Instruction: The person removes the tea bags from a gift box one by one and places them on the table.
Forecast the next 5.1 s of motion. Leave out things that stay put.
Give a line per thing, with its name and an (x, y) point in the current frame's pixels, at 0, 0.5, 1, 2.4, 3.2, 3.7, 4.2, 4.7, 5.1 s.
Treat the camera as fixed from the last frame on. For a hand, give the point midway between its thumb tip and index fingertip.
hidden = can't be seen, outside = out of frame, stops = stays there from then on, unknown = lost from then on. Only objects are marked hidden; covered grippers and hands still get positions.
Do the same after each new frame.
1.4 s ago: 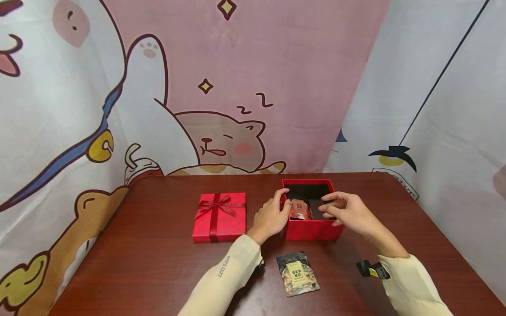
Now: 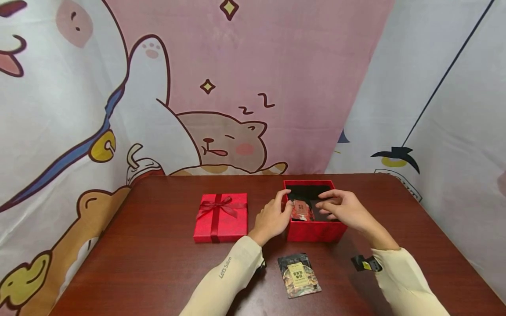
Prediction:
right hand: (325, 201) (323, 200) (321, 199) (314, 196) (310, 195) (310, 195) (310, 196) (311, 194) (312, 193)

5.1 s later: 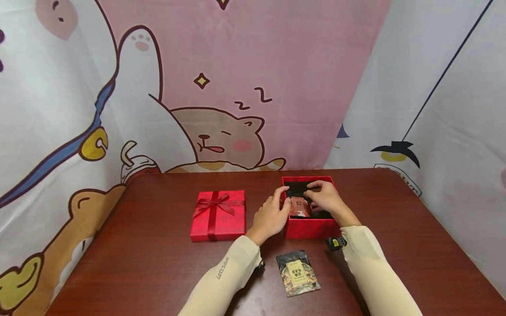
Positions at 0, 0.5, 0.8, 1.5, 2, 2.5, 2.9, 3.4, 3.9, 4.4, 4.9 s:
right hand: (311, 190) (311, 193) (311, 193) (311, 192) (310, 195) (306, 198) (306, 201) (307, 197) (310, 195) (313, 193) (313, 193)

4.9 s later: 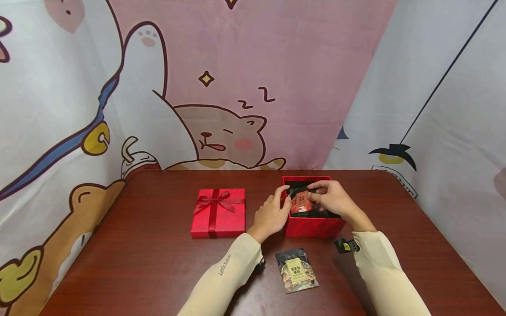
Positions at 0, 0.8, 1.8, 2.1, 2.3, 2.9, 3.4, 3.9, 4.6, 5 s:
red tea bag: (302, 200) (307, 201) (310, 203) (312, 204) (313, 207) (315, 213) (316, 219) (319, 224) (323, 234) (325, 239)
right hand: (314, 192) (319, 192) (324, 195) (326, 197) (326, 199) (328, 204) (329, 211) (331, 216) (334, 225) (337, 232)

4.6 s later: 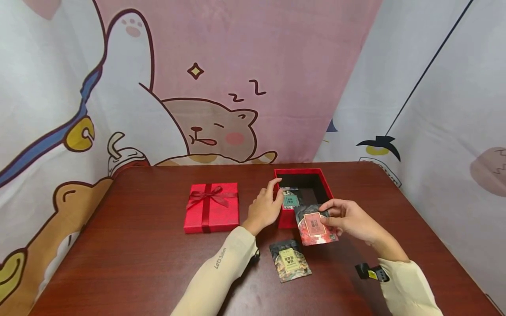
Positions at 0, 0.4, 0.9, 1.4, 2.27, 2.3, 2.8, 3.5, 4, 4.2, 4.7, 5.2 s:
red tea bag: (315, 225) (317, 230) (318, 235) (320, 239) (321, 246) stops
right hand: (326, 216) (328, 223) (329, 228) (330, 232) (332, 241) (332, 241) (330, 240) (336, 237) (338, 236) (338, 235) (339, 228) (337, 224)

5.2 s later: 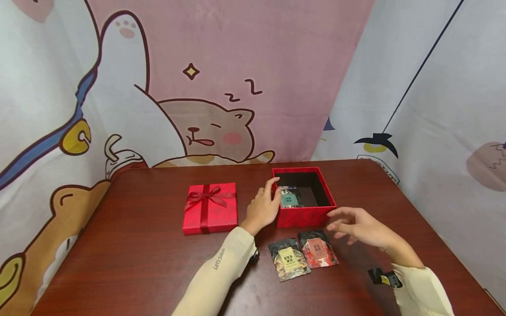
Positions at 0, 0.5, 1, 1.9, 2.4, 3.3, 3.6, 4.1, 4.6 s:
right hand: (336, 222) (335, 218) (335, 208) (330, 191) (324, 187) (317, 185) (315, 185) (311, 185) (307, 185)

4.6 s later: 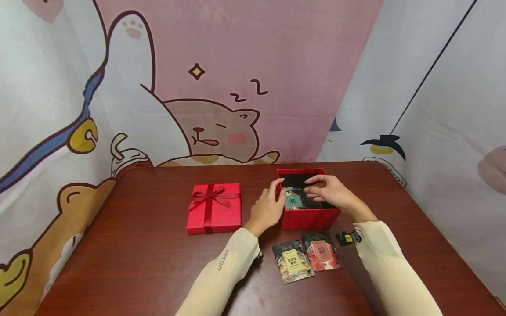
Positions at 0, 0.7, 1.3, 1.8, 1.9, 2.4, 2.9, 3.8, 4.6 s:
right hand: (312, 186) (309, 186) (306, 185) (304, 187) (304, 187) (306, 187) (306, 187) (303, 194) (307, 189)

